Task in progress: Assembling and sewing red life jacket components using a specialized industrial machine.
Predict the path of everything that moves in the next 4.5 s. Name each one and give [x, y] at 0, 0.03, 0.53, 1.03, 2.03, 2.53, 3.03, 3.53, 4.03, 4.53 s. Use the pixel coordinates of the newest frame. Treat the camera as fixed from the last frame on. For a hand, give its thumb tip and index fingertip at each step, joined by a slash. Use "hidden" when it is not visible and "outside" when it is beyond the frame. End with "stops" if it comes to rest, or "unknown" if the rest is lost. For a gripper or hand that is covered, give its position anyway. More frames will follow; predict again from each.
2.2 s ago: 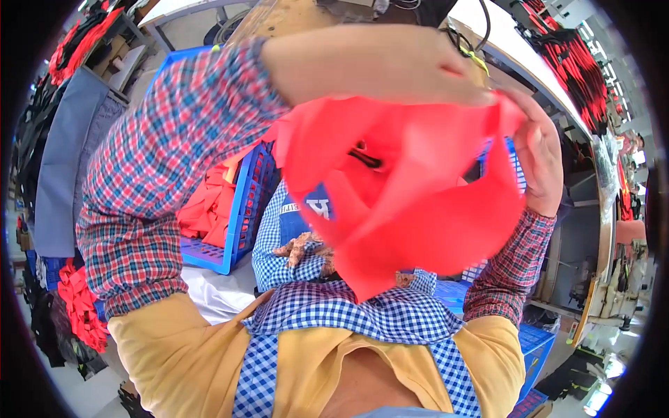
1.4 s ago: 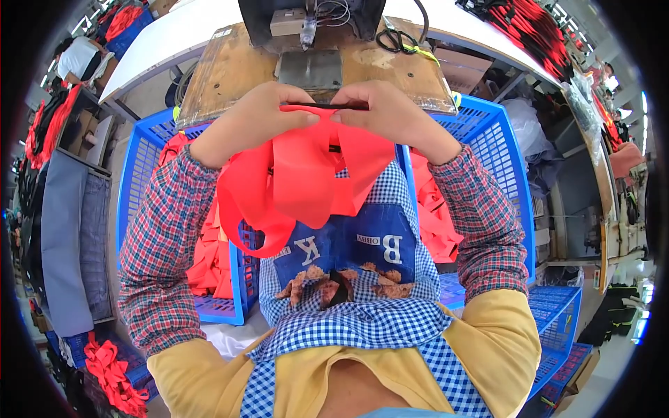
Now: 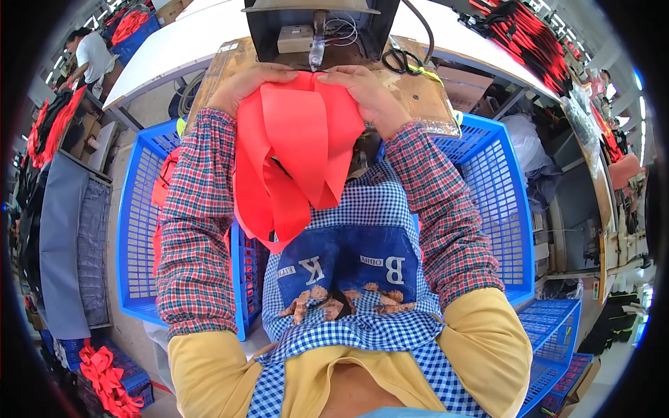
chain of red fabric straps joined by black tape: [287, 146] [288, 146] [290, 148] [251, 143] [338, 220] [305, 178] [283, 149] [283, 149] [285, 147] [267, 154]
red fabric strap loop: [341, 136] [341, 136] [343, 136] [376, 104] hidden hidden hidden hidden hidden hidden
red fabric strap loop: hidden hidden hidden hidden [391, 215] [360, 183] [338, 158] [338, 153] [342, 152] [501, 126]
left hand: [293, 72]/[295, 72] [293, 72]/[295, 72] [293, 69]/[295, 69] [246, 64]/[258, 66] [346, 185]/[339, 168] [301, 126]/[296, 126] [288, 90]/[285, 84] [289, 84]/[285, 80] [290, 79]/[287, 75] [261, 102]/[261, 98]
right hand: [321, 77]/[317, 77] [321, 77]/[317, 77] [321, 75]/[316, 76] [383, 61]/[371, 59] [371, 182]/[370, 165] [340, 126]/[339, 118] [319, 85]/[317, 85] [319, 78]/[317, 78] [323, 72]/[320, 74] [567, 68]/[575, 64]

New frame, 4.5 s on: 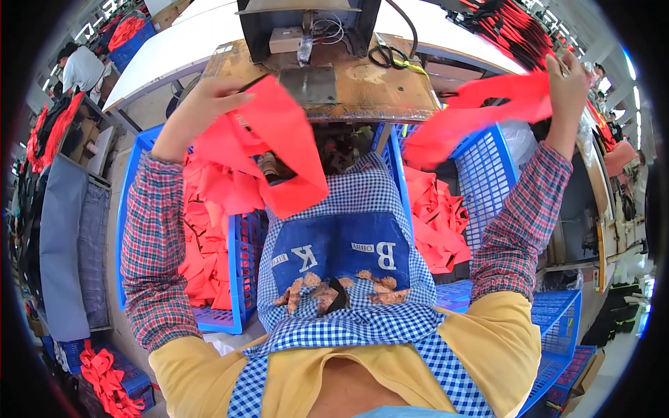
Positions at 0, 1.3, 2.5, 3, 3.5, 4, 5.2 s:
chain of red fabric straps joined by black tape: [256, 146] [288, 164] [280, 139] [282, 138] [305, 152] [427, 229] [278, 175]
red fabric strap loop: hidden [345, 175] [323, 147] [324, 142] [374, 197] hidden hidden
left hand: [249, 98]/[249, 95] [293, 106]/[298, 105] [282, 73]/[286, 70] [287, 69]/[294, 65] [315, 99]/[317, 87] [457, 157]/[419, 174] [294, 112]/[296, 111]
right hand: [541, 47]/[549, 42] [316, 105]/[314, 99] [305, 69]/[300, 70] [310, 67]/[303, 67] [345, 106]/[338, 96] [533, 115]/[503, 77] [315, 110]/[312, 108]

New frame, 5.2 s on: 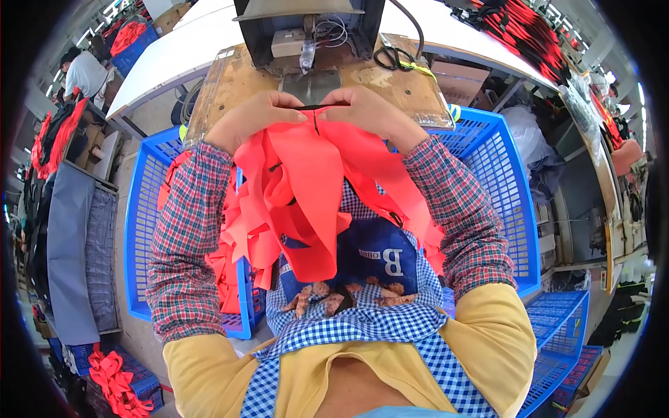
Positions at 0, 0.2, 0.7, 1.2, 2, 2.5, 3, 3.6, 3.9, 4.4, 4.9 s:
chain of red fabric straps joined by black tape: [287, 183] [290, 173] [290, 163] [284, 150] [271, 241] [293, 248] [419, 231] [362, 240] [316, 205] [286, 171] [288, 154]
red fabric strap loop: [382, 172] [377, 162] [372, 155] [365, 127] hidden hidden hidden hidden hidden hidden hidden
red fabric strap loop: hidden hidden hidden hidden hidden hidden hidden hidden [395, 210] [346, 175] [338, 152]
left hand: [303, 118]/[305, 116] [297, 98]/[298, 95] [293, 81]/[294, 80] [263, 67]/[269, 67] [275, 184]/[282, 172] [307, 202]/[309, 189] [465, 209]/[447, 186] [416, 193]/[404, 173] [339, 159]/[338, 145] [297, 102]/[302, 101] [292, 81]/[296, 79]
right hand: [324, 116]/[322, 113] [315, 98]/[313, 102] [311, 80]/[305, 82] [349, 56]/[339, 57] [418, 389]/[395, 394] [399, 395]/[379, 390] [497, 184]/[503, 150] [422, 188]/[421, 153] [364, 149]/[367, 136] [317, 104]/[316, 105] [311, 82]/[308, 83]

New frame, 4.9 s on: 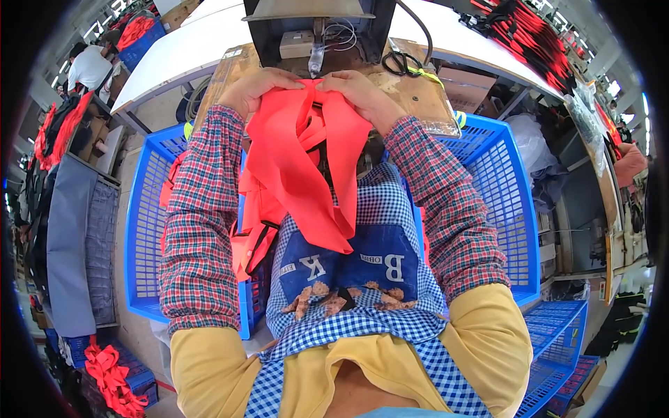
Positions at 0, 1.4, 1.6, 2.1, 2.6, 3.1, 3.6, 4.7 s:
chain of red fabric straps joined by black tape: [293, 157] [265, 144] [287, 158] [346, 209] [301, 194] [277, 158] [273, 146] [221, 148]
red fabric strap loop: [343, 157] [365, 114] [380, 150] hidden hidden hidden hidden hidden
red fabric strap loop: hidden hidden hidden [433, 200] [395, 192] [383, 168] [375, 153] [455, 133]
left hand: [299, 84]/[303, 82] [242, 68]/[252, 69] [286, 95]/[293, 84] [370, 161]/[363, 158] [321, 149]/[323, 138] [293, 103]/[298, 98] [287, 92]/[293, 86] [212, 90]/[220, 87]
right hand: [319, 86]/[315, 86] [372, 48]/[358, 52] [345, 105]/[338, 99] [439, 139]/[427, 112] [352, 145]/[353, 129] [320, 102]/[320, 101] [316, 85]/[314, 86] [493, 52]/[490, 47]

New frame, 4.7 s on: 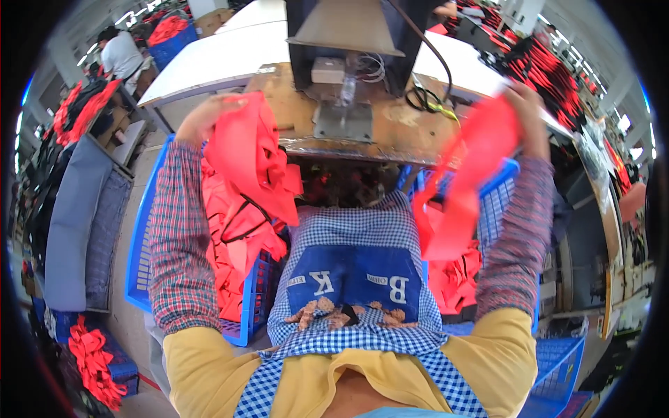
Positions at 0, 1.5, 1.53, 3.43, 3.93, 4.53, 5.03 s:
chain of red fabric straps joined by black tape: [249, 157] [428, 273] [437, 273] [352, 241] [349, 251] [437, 274] [374, 249]
left hand: [248, 100]/[255, 99] [462, 232]/[465, 197] [486, 236]/[484, 201] [257, 258]/[253, 250] [256, 271]/[251, 265] [438, 232]/[441, 202] [390, 208]/[376, 205]
right hand: [507, 92]/[505, 87] [459, 256]/[467, 220] [485, 244]/[495, 213] [392, 235]/[388, 212] [412, 233]/[408, 210] [532, 186]/[518, 155] [412, 204]/[404, 187]

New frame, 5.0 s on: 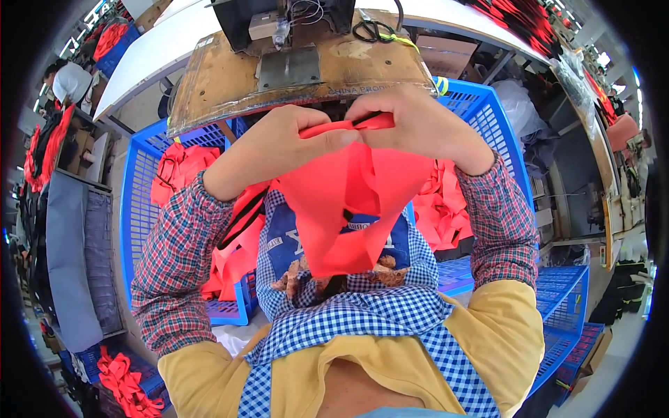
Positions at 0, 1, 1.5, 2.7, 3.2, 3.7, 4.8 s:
chain of red fabric straps joined by black tape: [334, 193] [272, 124] [273, 120] [273, 134] [335, 229] [319, 231] [258, 162]
red fabric strap loop: [392, 188] [318, 131] [318, 128] [344, 139] hidden hidden hidden
left hand: [343, 145]/[328, 145] [274, 66]/[278, 67] [273, 59]/[277, 60] [288, 74]/[287, 54] [428, 177]/[428, 150] [352, 158]/[346, 143] [282, 105]/[283, 102]
right hand: [367, 136]/[355, 119] [288, 66]/[283, 66] [285, 60]/[281, 58] [299, 105]/[302, 82] [495, 68]/[493, 62] [386, 159]/[367, 123] [311, 98]/[310, 93]

